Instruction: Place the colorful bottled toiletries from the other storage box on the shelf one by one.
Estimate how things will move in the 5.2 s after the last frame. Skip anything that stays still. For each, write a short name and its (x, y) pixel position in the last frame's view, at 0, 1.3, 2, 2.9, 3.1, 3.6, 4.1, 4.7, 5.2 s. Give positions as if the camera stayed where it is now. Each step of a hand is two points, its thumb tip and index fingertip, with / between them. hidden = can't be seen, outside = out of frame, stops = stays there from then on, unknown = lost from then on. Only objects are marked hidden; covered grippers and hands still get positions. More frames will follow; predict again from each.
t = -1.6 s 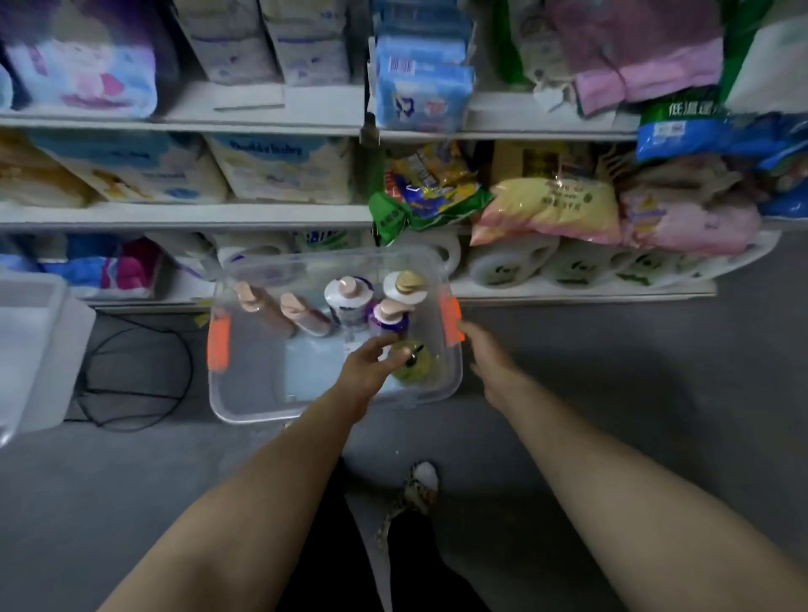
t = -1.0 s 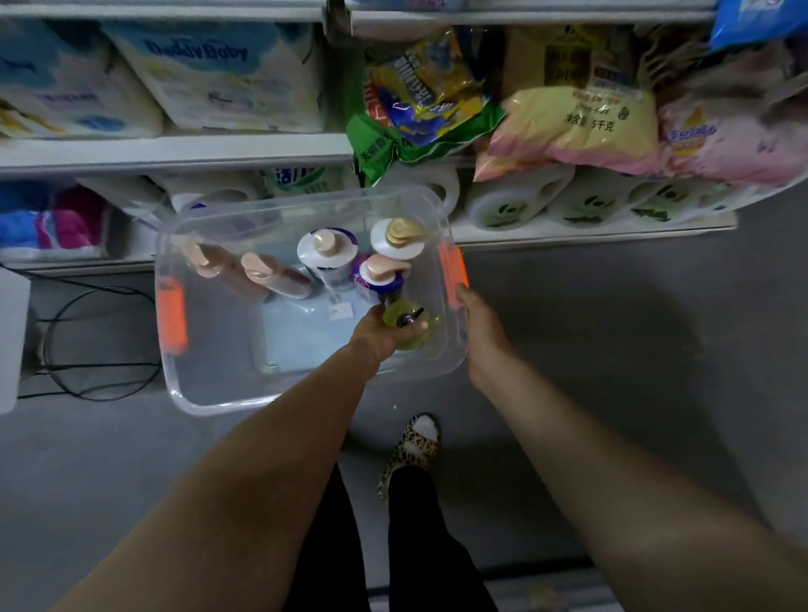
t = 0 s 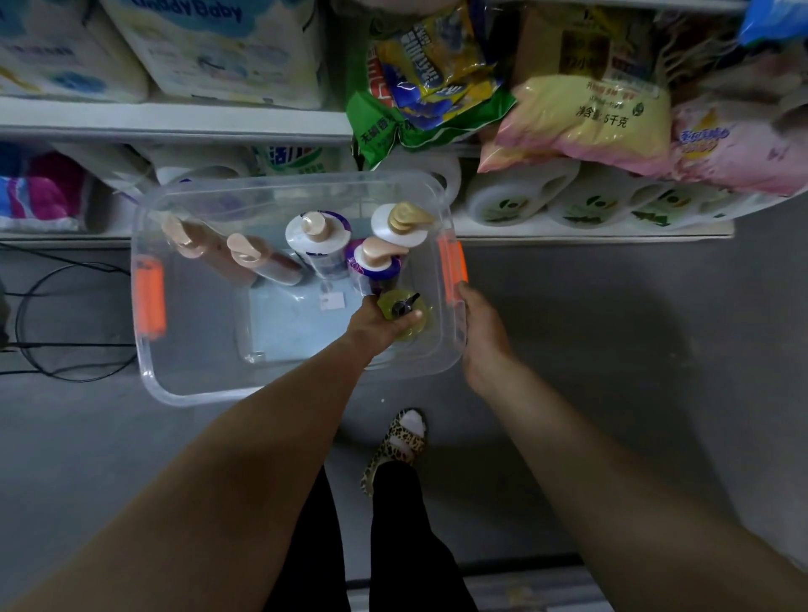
yellow pump bottle with white label: (404, 313) (396, 312) (315, 223) hidden hidden hidden hidden hidden hidden
left hand: (421, 314)/(395, 303) (402, 310)/(386, 299) (272, 139)/(288, 170) unknown
right hand: (456, 285)/(436, 297) (454, 288)/(434, 298) (402, 201)/(372, 223) unknown

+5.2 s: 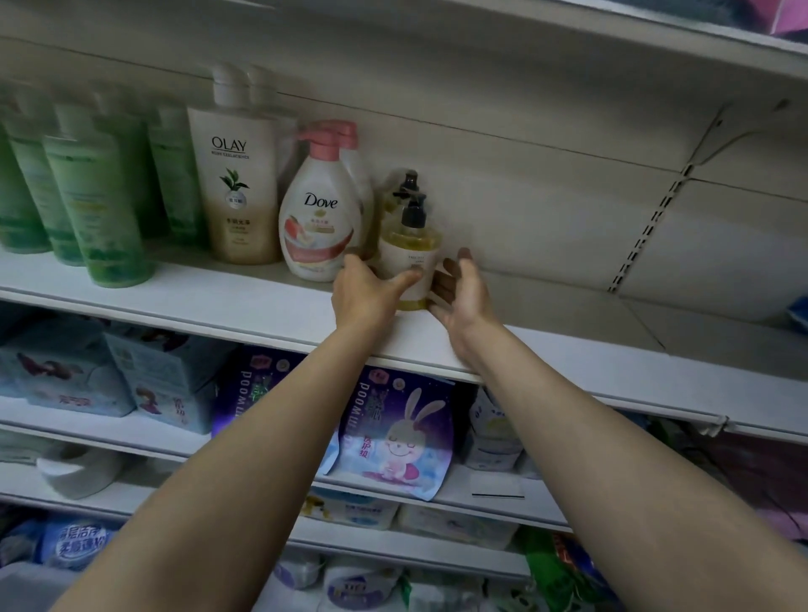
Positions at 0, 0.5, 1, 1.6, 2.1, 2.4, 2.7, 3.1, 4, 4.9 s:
left hand: (423, 266)/(370, 263) (417, 259)/(374, 260) (415, 257)/(372, 256) (533, 326)/(498, 330) (670, 509)/(638, 503) outside/(636, 611) outside outside outside outside
right hand: (456, 252)/(428, 263) (446, 253)/(422, 259) (450, 258)/(426, 262) (594, 328)/(562, 325) (754, 510)/(727, 503) outside outside outside outside outside

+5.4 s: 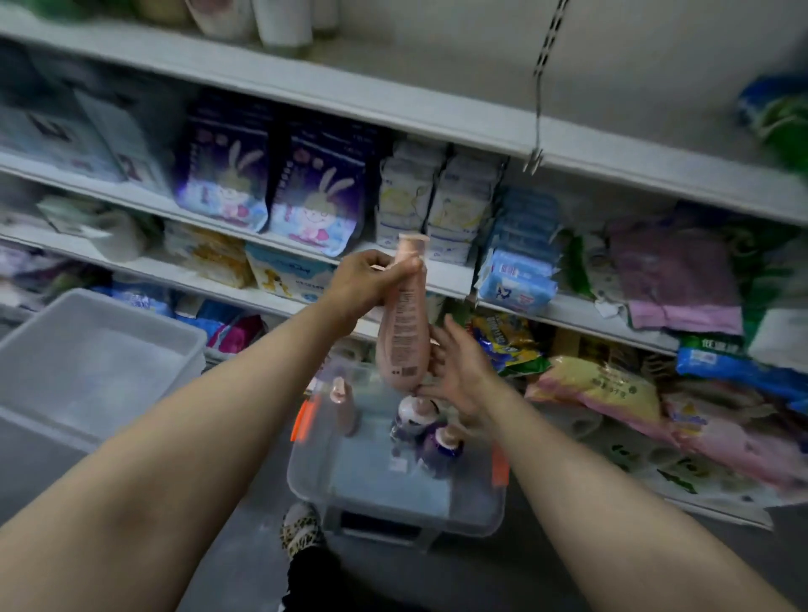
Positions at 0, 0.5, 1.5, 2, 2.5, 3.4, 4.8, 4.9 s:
pink pump bottle: (404, 322) (423, 198) (386, 5) (362, 11) outside outside outside outside
left hand: (419, 265)/(402, 275) (446, 184)/(416, 162) (373, 17)/(363, 5) (329, 18)/outside (328, 4)/(320, 1) (361, 10)/(359, 33) outside/(352, 9) (355, 1)/(361, 33)
right hand: (445, 317)/(414, 327) (500, 208)/(440, 207) (456, 5)/(398, 19) outside/(357, 17) outside/(359, 15) outside/(383, 8) (401, 2)/(409, 22) (405, 1)/(415, 24)

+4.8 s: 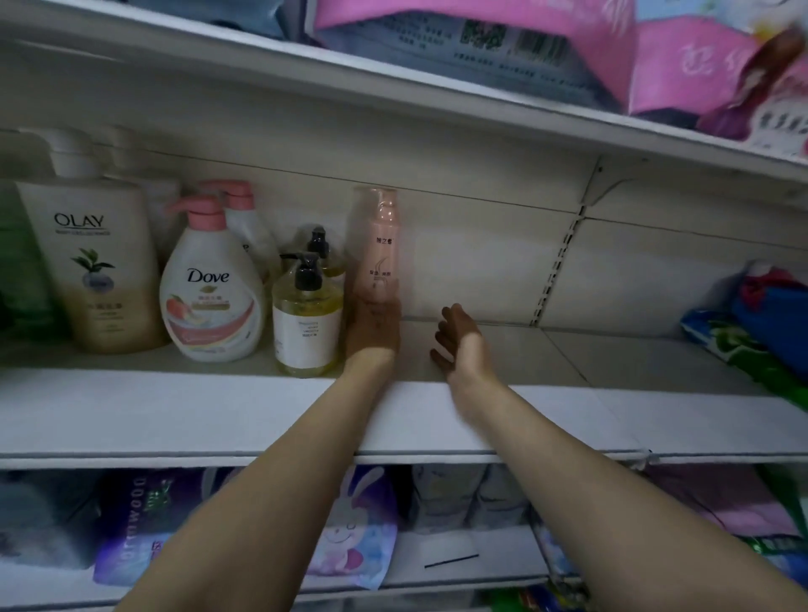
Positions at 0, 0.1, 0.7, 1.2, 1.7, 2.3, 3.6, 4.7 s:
pink pump bottle: hidden hidden outside outside outside outside outside (470, 348)
left hand: (392, 305)/(372, 303) (401, 316)/(393, 330) (492, 482)/(464, 465) outside outside outside outside (479, 411)/(439, 376)
right hand: (447, 311)/(439, 314) (463, 318)/(454, 321) (553, 465)/(531, 451) outside outside outside outside (540, 389)/(490, 390)

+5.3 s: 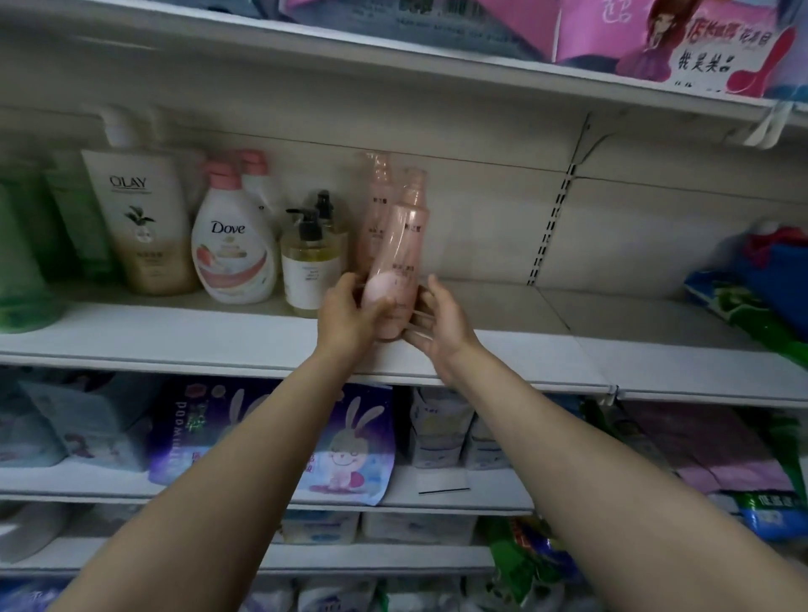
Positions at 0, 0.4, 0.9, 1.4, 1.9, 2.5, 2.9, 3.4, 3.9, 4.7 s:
pink pump bottle: (395, 262) (382, 250) (375, 245) (371, 239) (367, 249) stops
left hand: (392, 295)/(373, 280) (375, 290)/(351, 284) (357, 294)/(346, 283) (393, 296)/(366, 284) (528, 376)/(526, 383) (575, 586)/(556, 581) outside outside outside outside
right hand: (427, 280)/(402, 289) (410, 268)/(384, 278) (400, 264)/(373, 276) (449, 283)/(436, 290) (573, 380)/(556, 374) (611, 567)/(614, 577) outside outside outside outside

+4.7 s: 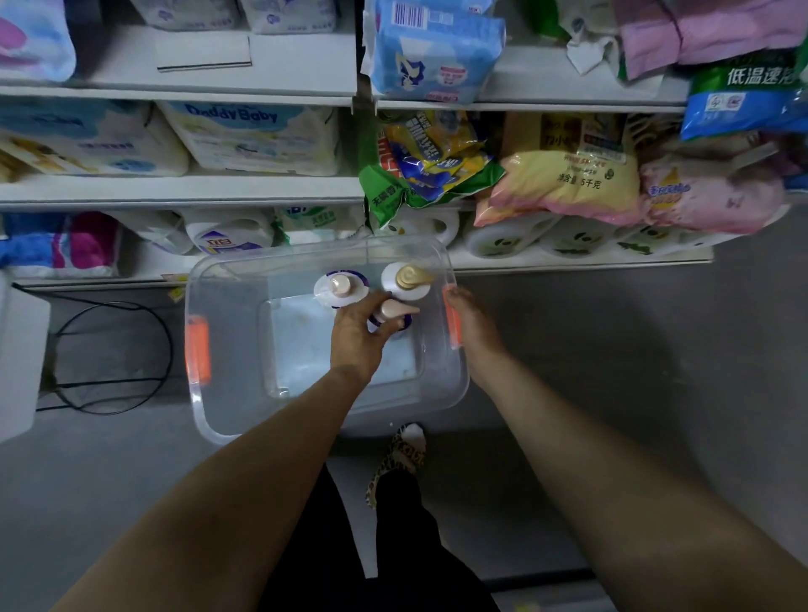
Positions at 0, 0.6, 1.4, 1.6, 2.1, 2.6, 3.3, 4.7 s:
purple LUX pump bottle: (390, 318) (384, 333) (341, 173) (266, 90) outside hidden hidden hidden
left hand: (399, 324)/(397, 301) (382, 307)/(369, 306) outside unknown
right hand: (445, 291)/(435, 290) (438, 300)/(431, 296) (427, 135)/(351, 181) (390, 19)/(268, 114) unknown

